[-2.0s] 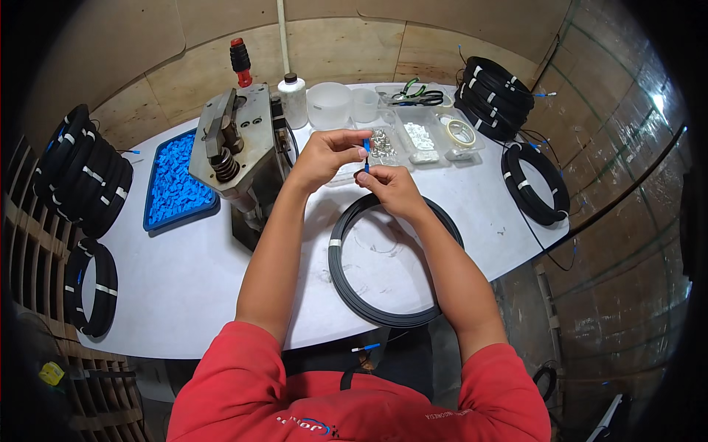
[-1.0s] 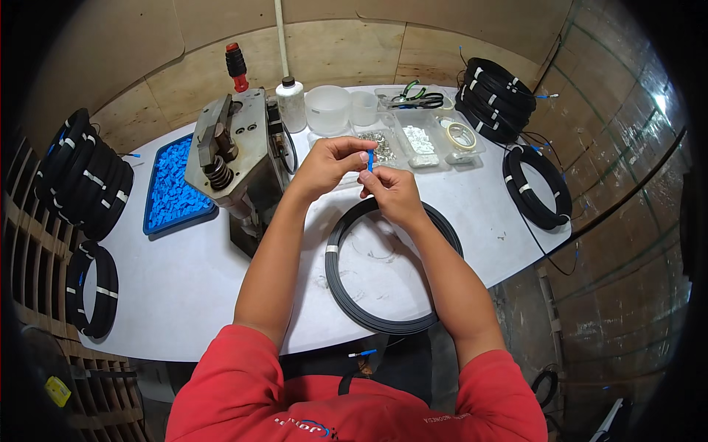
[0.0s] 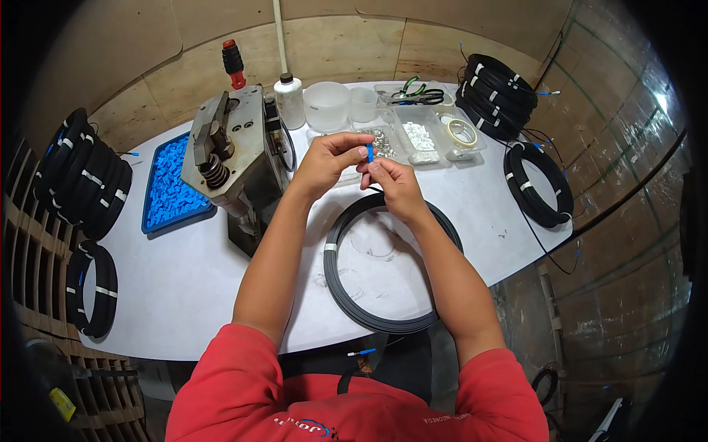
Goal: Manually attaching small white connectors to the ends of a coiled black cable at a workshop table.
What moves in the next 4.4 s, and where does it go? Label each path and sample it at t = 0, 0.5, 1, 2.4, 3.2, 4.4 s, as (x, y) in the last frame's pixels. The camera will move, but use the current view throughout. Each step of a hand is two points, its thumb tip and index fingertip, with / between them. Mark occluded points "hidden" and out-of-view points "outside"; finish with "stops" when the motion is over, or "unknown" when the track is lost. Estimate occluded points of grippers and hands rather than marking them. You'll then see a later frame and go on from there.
black cable end with blue connector: (371, 154) (365, 152) (365, 149) (358, 145) (361, 144) (360, 136)
left hand: (364, 150)/(370, 139) (358, 148)/(371, 143) (358, 140)/(370, 144) (350, 136)/(363, 138) (353, 141)/(365, 142) (349, 133)/(362, 134)

